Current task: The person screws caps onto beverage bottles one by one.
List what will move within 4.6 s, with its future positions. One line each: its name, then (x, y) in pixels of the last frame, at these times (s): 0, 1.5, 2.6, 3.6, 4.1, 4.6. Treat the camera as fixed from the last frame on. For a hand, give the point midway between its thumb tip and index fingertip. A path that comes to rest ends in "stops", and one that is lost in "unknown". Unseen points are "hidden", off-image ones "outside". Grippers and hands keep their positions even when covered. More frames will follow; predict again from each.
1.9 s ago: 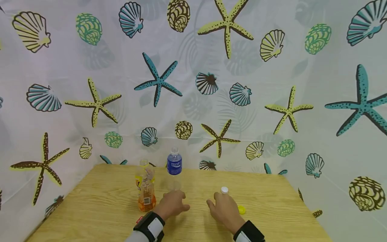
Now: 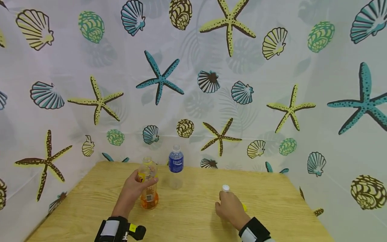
orange drink bottle with yellow label: (149, 184) (183, 184) (187, 186) stops
yellow bottle cap: (244, 207) hidden hidden hidden (229, 170) (219, 162)
left hand: (156, 170) (194, 173) (197, 176) stops
right hand: (218, 197) (224, 192) (236, 199) (237, 195) (226, 168) (218, 159)

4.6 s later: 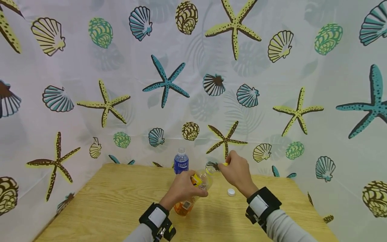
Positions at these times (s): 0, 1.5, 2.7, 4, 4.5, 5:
yellow bottle cap: (225, 165) (214, 167) (212, 170) (212, 171) (212, 169) (213, 167)
right hand: (223, 162) (212, 165) (212, 168) (213, 170) (213, 169) (213, 166)

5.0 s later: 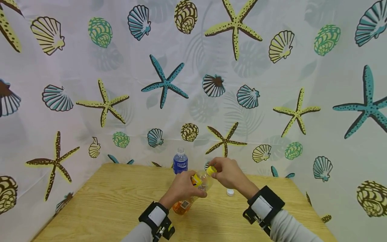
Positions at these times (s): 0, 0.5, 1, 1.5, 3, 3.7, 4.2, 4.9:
orange drink bottle with yellow label: (192, 190) (192, 192) (188, 194) (189, 194) (190, 193) (189, 192) (190, 192) (174, 167)
yellow bottle cap: (211, 170) (212, 171) (208, 175) (208, 175) (209, 174) (209, 172) (209, 172) (185, 141)
left hand: (204, 184) (205, 185) (201, 187) (202, 188) (203, 186) (202, 186) (204, 186) (183, 157)
right hand: (211, 169) (213, 170) (208, 173) (210, 174) (209, 174) (208, 171) (209, 172) (219, 178)

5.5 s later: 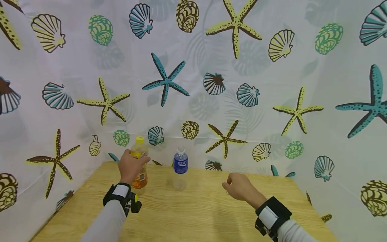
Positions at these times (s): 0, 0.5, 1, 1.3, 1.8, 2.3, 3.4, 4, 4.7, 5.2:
orange drink bottle with yellow label: (140, 164) (136, 172) stops
clear bottle with blue label: (180, 169) (180, 169) (180, 169) (180, 169) (180, 169) (180, 169) (180, 161) (189, 175) (195, 184) (193, 184)
yellow bottle cap: (140, 141) (134, 150) stops
left hand: (145, 152) (141, 161) (142, 162) (139, 154) (159, 132) (178, 152) (184, 154) (193, 168) (199, 176) (198, 176)
right hand: (225, 182) (225, 185) (225, 188) (225, 188) (228, 189) (229, 190) (227, 192) (231, 190) (230, 168) (230, 178)

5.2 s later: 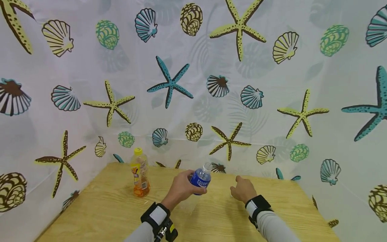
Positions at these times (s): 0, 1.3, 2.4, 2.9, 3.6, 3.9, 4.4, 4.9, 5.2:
white and blue bottle cap: hidden (231, 175) (224, 175) (215, 165) (212, 170) stops
right hand: (233, 181) (230, 173) (222, 174) (214, 164) (210, 168) (212, 169) stops

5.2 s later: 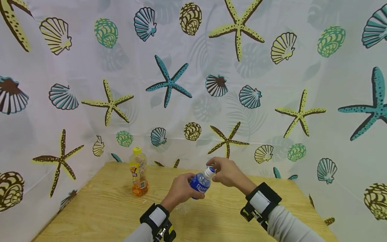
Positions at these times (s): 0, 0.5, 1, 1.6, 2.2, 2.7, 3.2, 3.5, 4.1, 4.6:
clear bottle with blue label: (195, 189) (195, 188) (195, 189) (194, 189) (195, 189) (196, 189) (195, 189) (195, 187) (185, 175) (167, 166)
white and blue bottle cap: (210, 171) (210, 170) (209, 171) (209, 171) (210, 172) (211, 172) (210, 171) (209, 169) (197, 158) (172, 146)
left hand: (202, 183) (202, 183) (202, 183) (201, 184) (201, 184) (202, 184) (203, 182) (201, 181) (191, 169) (172, 159)
right hand: (210, 170) (210, 170) (210, 170) (209, 170) (209, 170) (210, 171) (210, 171) (209, 168) (212, 168) (225, 171)

